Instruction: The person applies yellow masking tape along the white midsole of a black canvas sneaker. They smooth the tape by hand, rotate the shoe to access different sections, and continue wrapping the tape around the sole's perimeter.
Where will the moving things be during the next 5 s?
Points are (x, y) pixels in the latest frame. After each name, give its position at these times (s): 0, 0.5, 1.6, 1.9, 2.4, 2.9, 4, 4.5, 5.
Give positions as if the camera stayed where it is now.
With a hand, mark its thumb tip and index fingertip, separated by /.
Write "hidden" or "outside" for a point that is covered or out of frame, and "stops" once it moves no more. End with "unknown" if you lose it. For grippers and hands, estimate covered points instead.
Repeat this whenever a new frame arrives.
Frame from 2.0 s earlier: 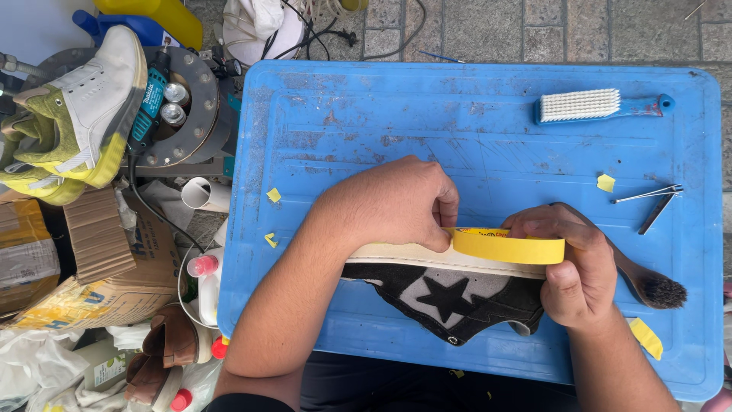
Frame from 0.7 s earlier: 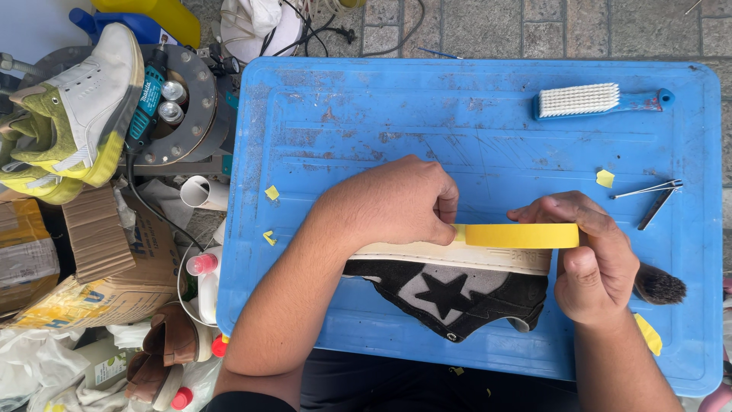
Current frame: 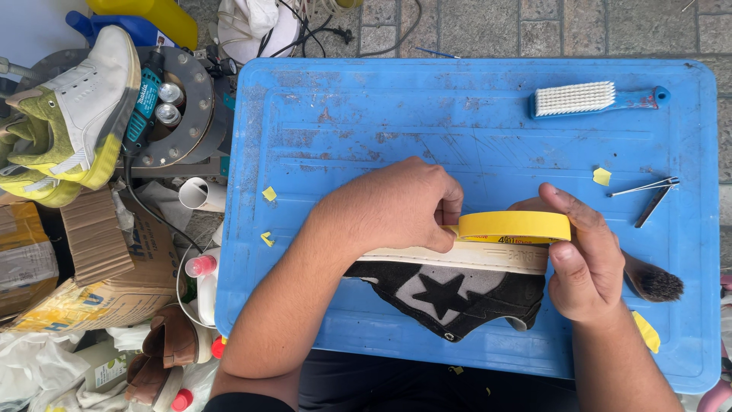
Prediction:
left hand: (443, 243)/(448, 226) (451, 238)/(451, 221) (450, 237)/(452, 221) (447, 237)/(449, 219) (442, 239)/(447, 225) (455, 239)/(452, 221) (457, 239)/(452, 226) (451, 244)/(451, 231) (437, 287)/(433, 223)
right hand: (559, 247)/(550, 194) (564, 253)/(557, 207) (550, 255)/(567, 219) (568, 246)/(573, 213) (565, 243)/(570, 211) (560, 248)/(569, 212) (557, 247)/(567, 212) (564, 248)/(570, 211) (551, 256)/(562, 212)

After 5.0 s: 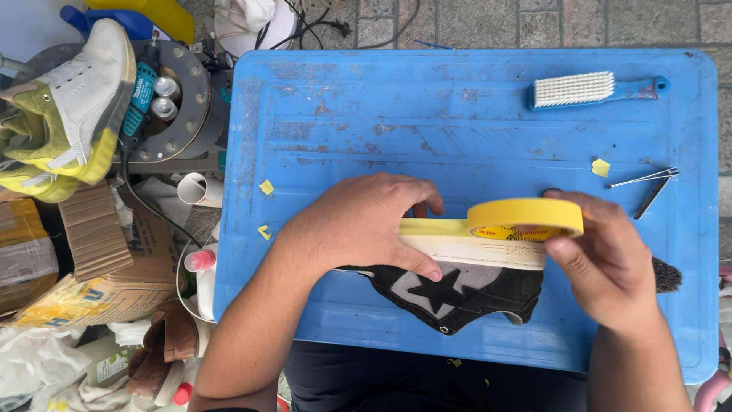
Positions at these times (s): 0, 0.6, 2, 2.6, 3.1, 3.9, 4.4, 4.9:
black canvas sneaker with star: (435, 282) (421, 275) (421, 234) stops
yellow masking tape roll: (525, 220) (503, 248) (504, 215) (494, 207) (522, 204) (532, 204) stops
left hand: (435, 280)/(431, 216) (416, 272)/(414, 220) (423, 209)/(412, 200) stops
right hand: (550, 248)/(561, 203) (498, 226)/(536, 191) (493, 187)/(523, 181) (498, 170)/(522, 174) (521, 169)/(548, 180) (503, 177)/(569, 180) (502, 181)/(569, 186) (501, 179)/(569, 186)

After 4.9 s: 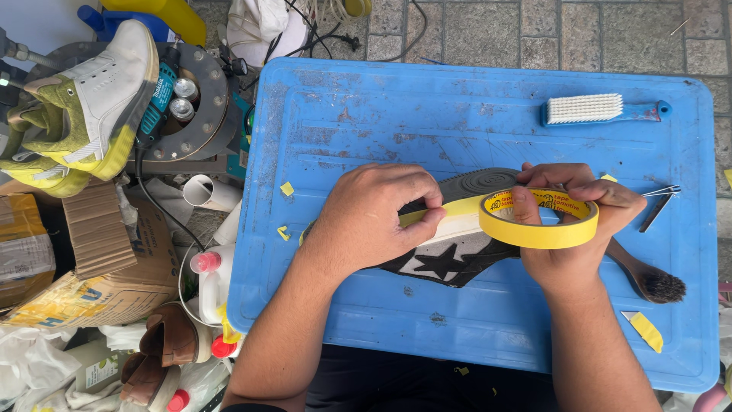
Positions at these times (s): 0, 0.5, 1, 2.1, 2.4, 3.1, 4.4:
right hand: (512, 191)/(578, 200) (499, 199)/(578, 194) (502, 193)/(577, 197) (510, 188)/(582, 195) (509, 191)/(581, 195) (514, 190)/(584, 197) (532, 178)/(549, 195)

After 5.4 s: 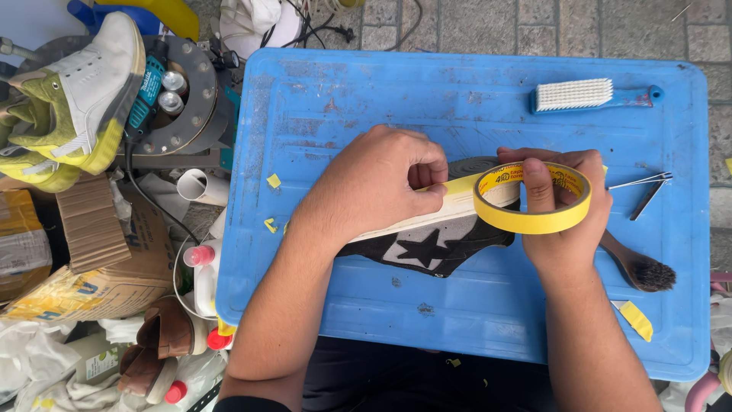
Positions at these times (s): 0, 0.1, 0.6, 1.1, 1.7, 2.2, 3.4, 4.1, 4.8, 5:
yellow masking tape roll: (532, 197) (532, 199) (534, 201) (533, 200) (541, 195) (556, 185) stops
left hand: (439, 196)/(437, 186) (441, 196)/(437, 186) (446, 196)/(440, 190) (446, 193)/(440, 187) (447, 195)/(438, 188) (449, 195)/(439, 190) (450, 194)/(440, 187) (442, 184)/(446, 178) (453, 188)/(438, 184) (457, 189)/(436, 185)
right hand: (532, 158)/(547, 174) (534, 158)/(548, 176) (537, 161)/(550, 177) (537, 158)/(551, 177) (548, 154)/(559, 171) (567, 151)/(580, 157) (544, 162)/(555, 155) (547, 160)/(560, 159) (552, 160)/(565, 156) (550, 155)/(565, 153)

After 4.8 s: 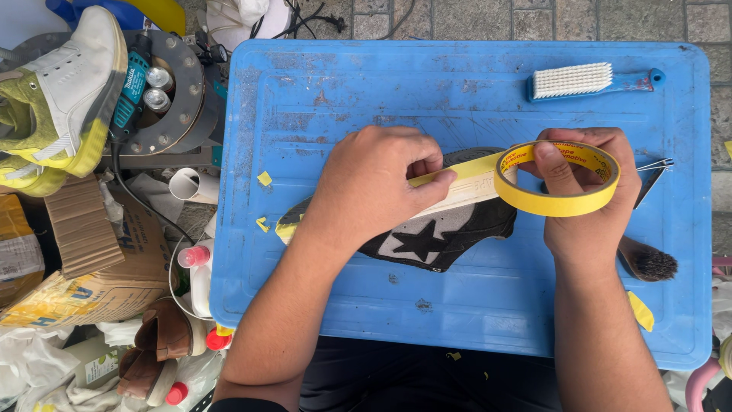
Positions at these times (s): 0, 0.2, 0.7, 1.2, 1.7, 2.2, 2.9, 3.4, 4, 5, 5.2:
yellow masking tape roll: (557, 179) (557, 177) (559, 178) (558, 179) (557, 176) (555, 178) (555, 173) (548, 173) (537, 168) (543, 159) (541, 159)
left hand: (448, 180)/(432, 175) (452, 180)/(430, 177) (451, 179)/(442, 175) (456, 174)/(446, 172) (459, 181)/(444, 172) (458, 175)/(445, 172) (469, 172)/(450, 164) (471, 174)/(458, 164) (470, 169)/(451, 165) stops
right hand: (549, 147)/(563, 143) (547, 142)/(562, 140) (548, 146)/(563, 146) (548, 147)/(567, 143) (548, 145)/(562, 143) (546, 146)/(562, 144) (544, 143)/(559, 142) (543, 143)/(551, 140) (535, 141)/(540, 138) (534, 151)/(548, 148) (536, 151)/(547, 146)

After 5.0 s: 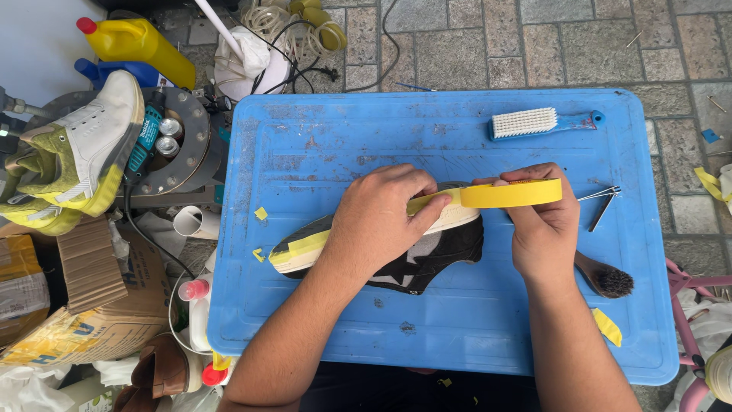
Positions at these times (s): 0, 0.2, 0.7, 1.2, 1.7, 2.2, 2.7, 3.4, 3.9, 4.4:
black canvas sneaker with star: (403, 256) (402, 256) (405, 255) (404, 256) (405, 258) (405, 257) (405, 255) (398, 247) (390, 242) (388, 242)
left hand: (448, 200)/(429, 199) (448, 204)/(428, 200) (450, 203)/(428, 200) (450, 203)/(429, 201) (453, 202)/(428, 202) (454, 203)/(429, 202) (454, 202)/(429, 198) (434, 205)/(430, 194) (397, 211)/(405, 200) (393, 210)/(400, 200)
right hand: (502, 187)/(514, 183) (504, 186)/(514, 182) (506, 181)/(514, 177) (502, 181)/(509, 175) (506, 182)/(507, 177) (514, 186)/(510, 182) stops

